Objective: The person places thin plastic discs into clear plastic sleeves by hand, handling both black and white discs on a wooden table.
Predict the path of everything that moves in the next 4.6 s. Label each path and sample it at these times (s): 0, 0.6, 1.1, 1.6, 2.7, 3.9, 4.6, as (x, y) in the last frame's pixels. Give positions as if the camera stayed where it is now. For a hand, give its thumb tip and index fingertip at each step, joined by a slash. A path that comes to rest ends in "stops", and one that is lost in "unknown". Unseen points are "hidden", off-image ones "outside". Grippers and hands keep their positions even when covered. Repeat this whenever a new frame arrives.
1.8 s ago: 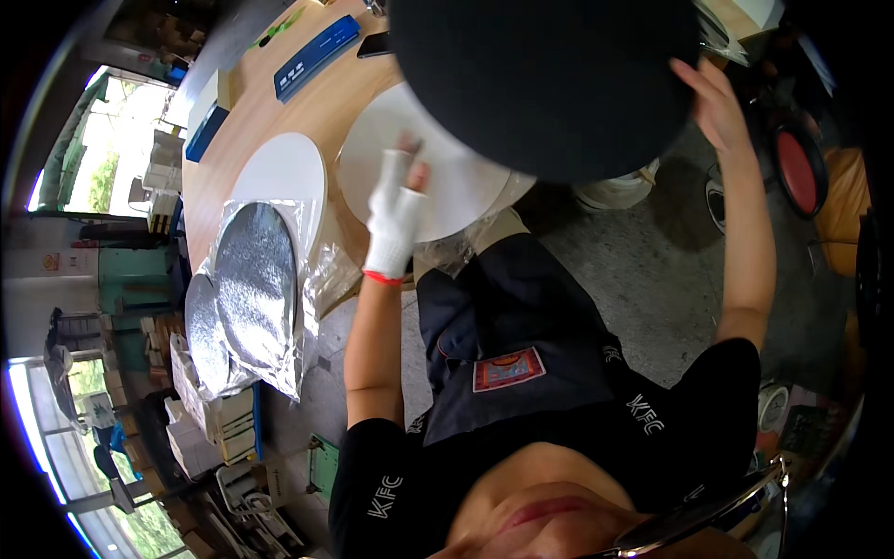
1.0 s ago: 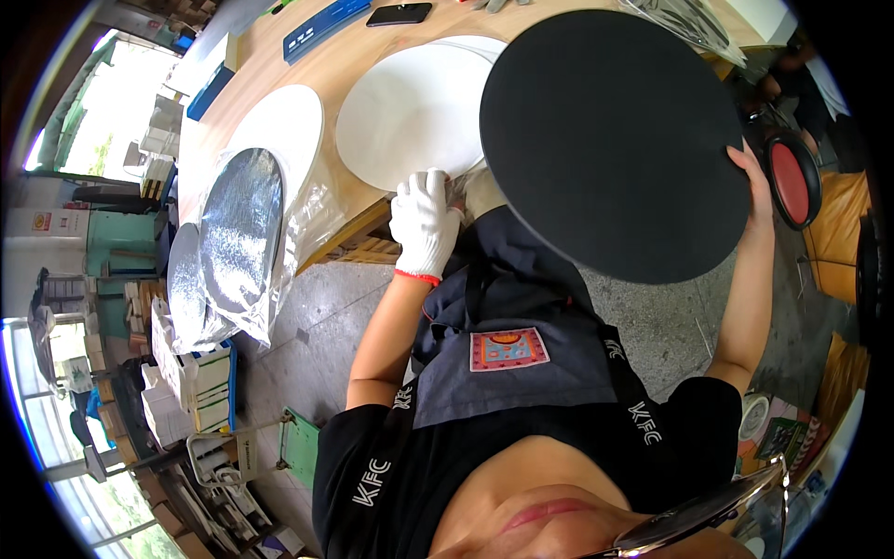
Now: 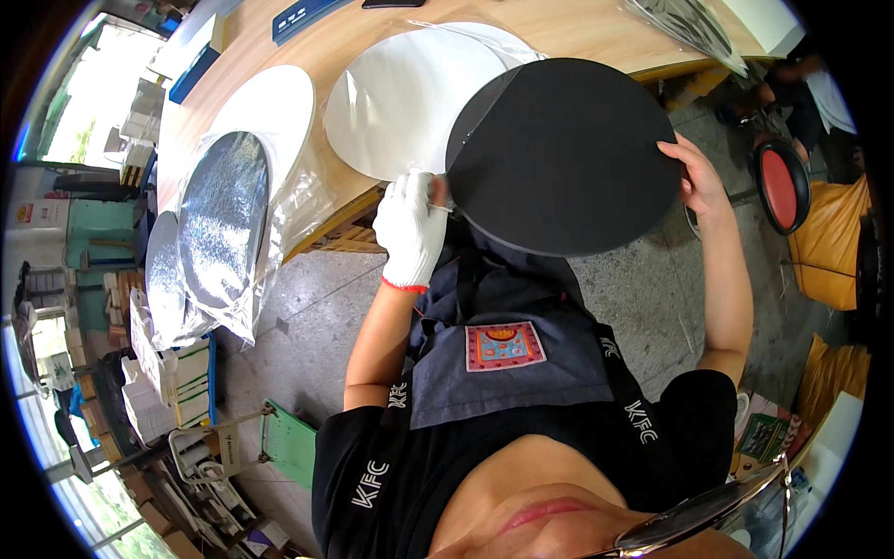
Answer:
black disc: (564, 157) (499, 139) (495, 136) (428, 114) (396, 116) (404, 127) (406, 130)
clear plastic sleeve: (420, 110) (413, 114) (420, 117) (428, 125) (403, 126) (411, 136) (412, 138)
left hand: (441, 186)/(431, 187) (432, 214)/(412, 215) (452, 197)/(455, 189) (477, 203)/(484, 204) (413, 234)/(418, 193) (396, 253)/(392, 244) (377, 242)/(383, 246)
right hand: (661, 144)/(645, 128) (587, 150)/(581, 137) (583, 151)/(579, 140) (515, 154)/(512, 157) (440, 228)/(447, 212) (531, 136)/(534, 131) (531, 127)/(537, 107)

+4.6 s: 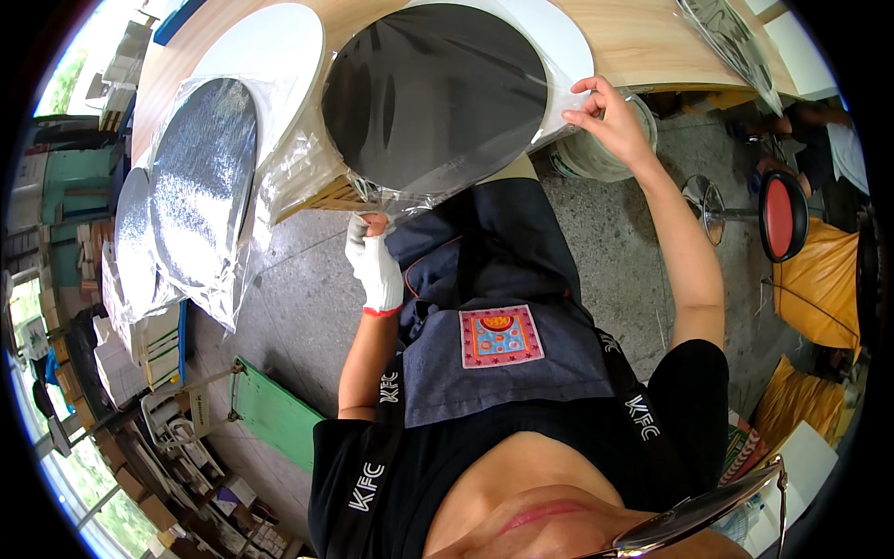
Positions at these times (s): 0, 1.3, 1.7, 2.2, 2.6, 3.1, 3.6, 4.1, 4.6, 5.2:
black disc: (434, 98) (496, 108) outside (733, 39) (717, 25) (729, 35) stops
clear plastic sleeve: (437, 106) (492, 113) outside (734, 44) (720, 30) (731, 39) stops
left hand: (375, 215)/(381, 219) (435, 208)/(457, 195) (495, 221)/(506, 215) (491, 200)/(504, 201) (479, 211)/(492, 202) (250, 316)/(212, 302) (405, 232)/(418, 200) (467, 184)/(465, 187) (494, 144)/(500, 117) (473, 162)/(481, 135)
right hand: (564, 114)/(573, 94) (532, 151)/(519, 142) (714, 55)/(710, 59) (744, 76)/(733, 69) (728, 63)/(723, 64) (326, 137)/(310, 124) (529, 119)/(531, 101) (541, 141)/(538, 117) (531, 142)/(527, 111) (555, 142)/(560, 110)

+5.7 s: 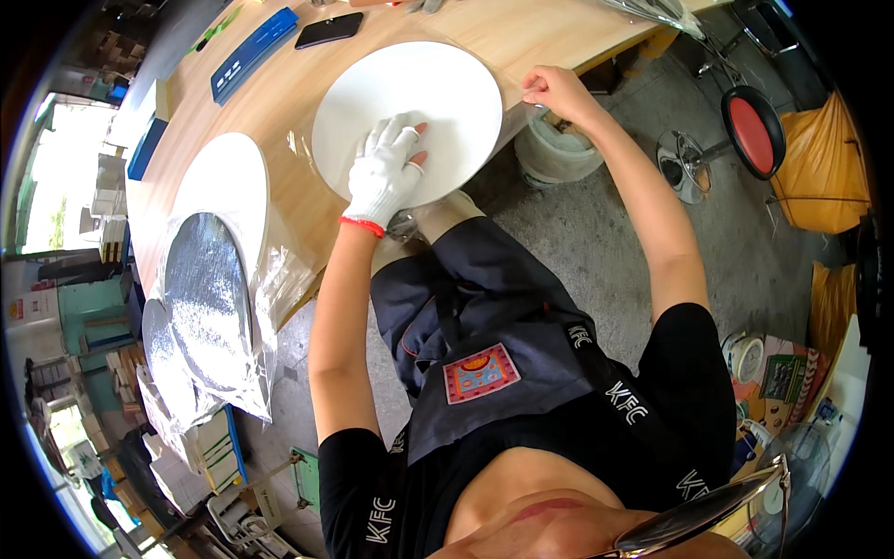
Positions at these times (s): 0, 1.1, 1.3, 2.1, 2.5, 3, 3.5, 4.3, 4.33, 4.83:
left hand: (420, 155)/(421, 129) (435, 143)/(427, 116) (442, 138)/(435, 109) (440, 142)/(428, 112) (432, 145)/(419, 115) (418, 149)/(414, 116) (416, 146)/(412, 115) (430, 143)/(424, 112) (434, 141)/(427, 110) (448, 140)/(427, 108)
right hand: (522, 96)/(527, 89) (527, 118)/(520, 103) (530, 105)/(529, 99) (507, 142)/(487, 110) (499, 165)/(497, 159) (490, 182)/(477, 154) (470, 197)/(465, 196) (445, 212)/(444, 188) (447, 210)/(445, 190) (477, 223)/(472, 224)

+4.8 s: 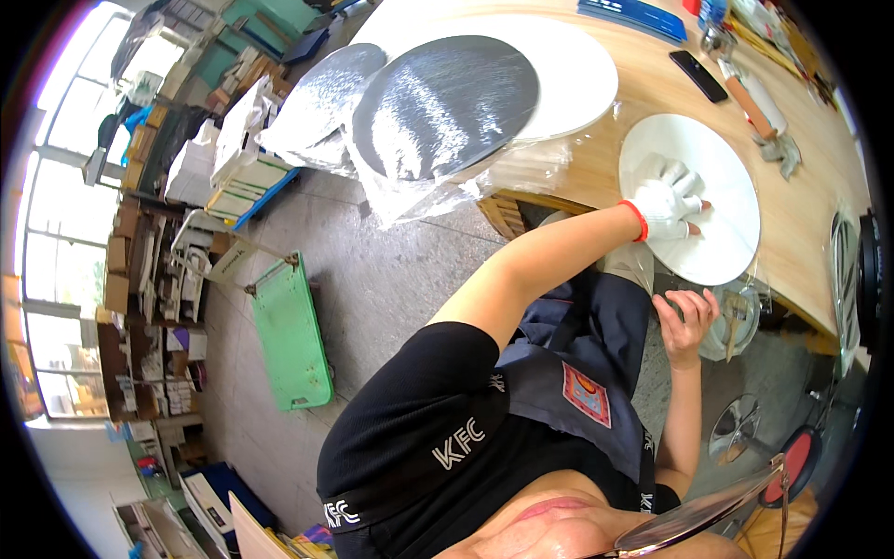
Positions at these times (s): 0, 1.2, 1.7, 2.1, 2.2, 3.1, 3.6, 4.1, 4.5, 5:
white disc: (545, 77) (545, 77) (545, 77) (557, 100) (557, 91) (619, 111) (701, 78) (728, 149) (671, 193) (673, 194)
silver foil disc: (444, 108) (431, 48) (454, 30) (442, 72) (453, 73) (500, 88) (487, 79) stops
clear plastic sleeve: (450, 117) (427, 76) (449, 49) (439, 83) (450, 84) (497, 95) (488, 88) (491, 92) stops
left hand: (695, 236)/(707, 204) (482, 182)/(482, 148) (564, 135)/(550, 119) (575, 162)/(568, 140) (573, 190)/(574, 162) (480, 169)/(487, 130) (495, 140)/(503, 108) (472, 164)/(467, 150) (476, 160)/(471, 152) (464, 119)/(483, 100)
right hand: (661, 302)/(663, 299) (451, 33)/(453, 23) (453, 9)/(455, 2) (488, 68)/(485, 61) (499, 99)/(496, 82) (692, 129)/(684, 125) (779, 107)/(771, 103) (804, 237)/(801, 239) (734, 248)/(726, 253) (499, 171)/(501, 144)

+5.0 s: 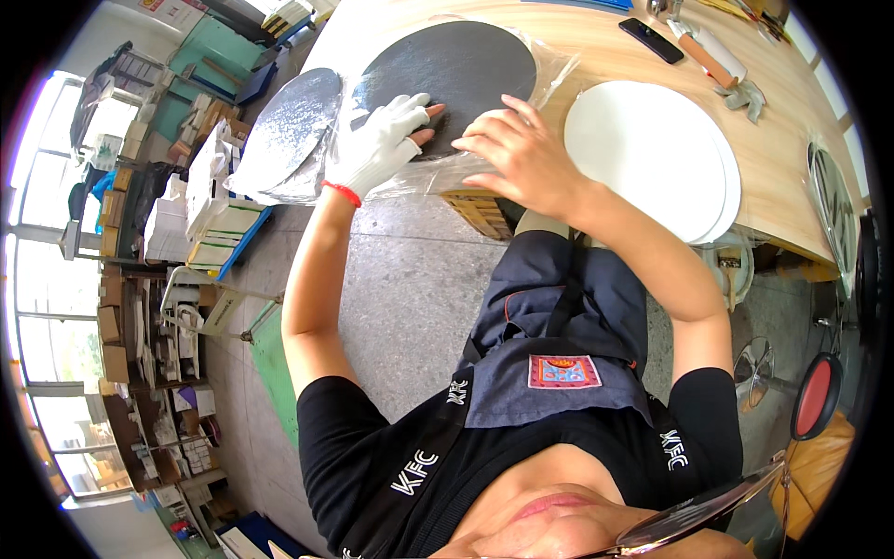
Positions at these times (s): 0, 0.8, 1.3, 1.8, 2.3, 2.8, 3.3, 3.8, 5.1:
white disc: (645, 162) (645, 162) (645, 162) (645, 162) (645, 162) (645, 162) (645, 162) (652, 164) (657, 208)
silver foil disc: (444, 89) (442, 92) (440, 94) (443, 91) (433, 80) (414, 68) (441, 96) (441, 96) (433, 96)
clear plastic sleeve: (450, 98) (447, 103) (450, 109) (450, 97) (441, 81) (420, 71) (443, 102) stops
left hand: (425, 133)/(439, 109) (429, 137)/(439, 112) (431, 138)/(438, 108) (492, 176)/(492, 132) (491, 181)/(518, 131) (579, 199)/(583, 164) (560, 277)/(588, 254) (588, 192)/(597, 187) (468, 172)/(490, 140)
right hand: (471, 179)/(467, 152) (460, 192)/(468, 180) (497, 200)/(486, 205) (577, 48)/(588, 64) (508, 46)/(514, 38) (433, 128)/(401, 110) (700, 185)/(702, 177) (716, 209)/(710, 215) (760, 240)/(748, 210)

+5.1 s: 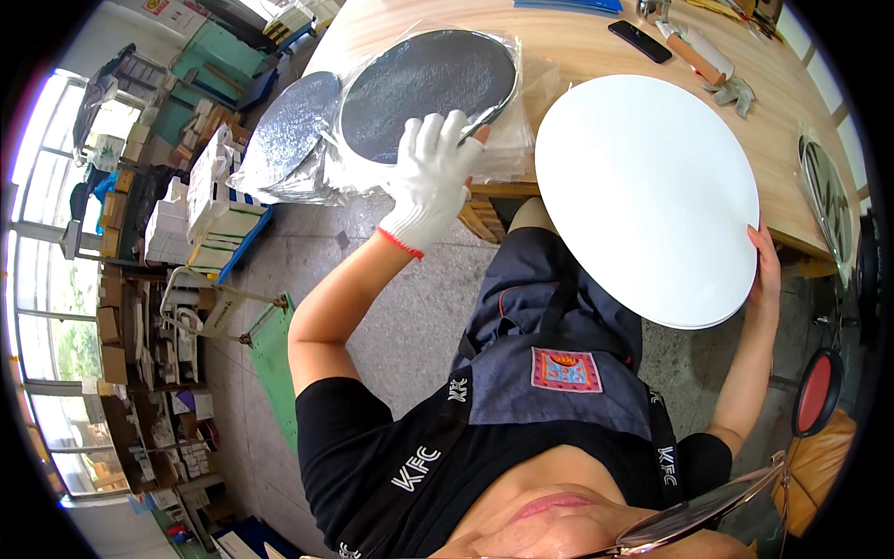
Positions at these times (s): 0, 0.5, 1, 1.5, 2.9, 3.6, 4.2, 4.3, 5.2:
white disc: (647, 201) (612, 230) (543, 174) (504, 152) (411, 113) hidden hidden hidden hidden
silver foil disc: (427, 96) (430, 92) (420, 94) (417, 97) hidden (310, 70) (466, 88) (478, 83) (461, 94)
clear plastic sleeve: (430, 102) (435, 96) (430, 102) (428, 118) (419, 121) (309, 73) (476, 96) (485, 91) (464, 102)
left hand: (460, 167)/(480, 136) (432, 134)/(431, 130) (417, 154)/(417, 144) (415, 187)/(419, 181) (422, 200)/(428, 167) (209, 1)/outside (533, 87)/(554, 62) (469, 82)/(499, 58) (402, 179)/(391, 174)
right hand: (750, 229)/(737, 201) (723, 237)/(706, 205) (656, 191)/(643, 163) (590, 194)/(591, 173) (530, 85)/(536, 64) (444, 82)/(438, 96) (521, 241)/(508, 242) (572, 199)/(567, 178) (568, 109)/(575, 92)

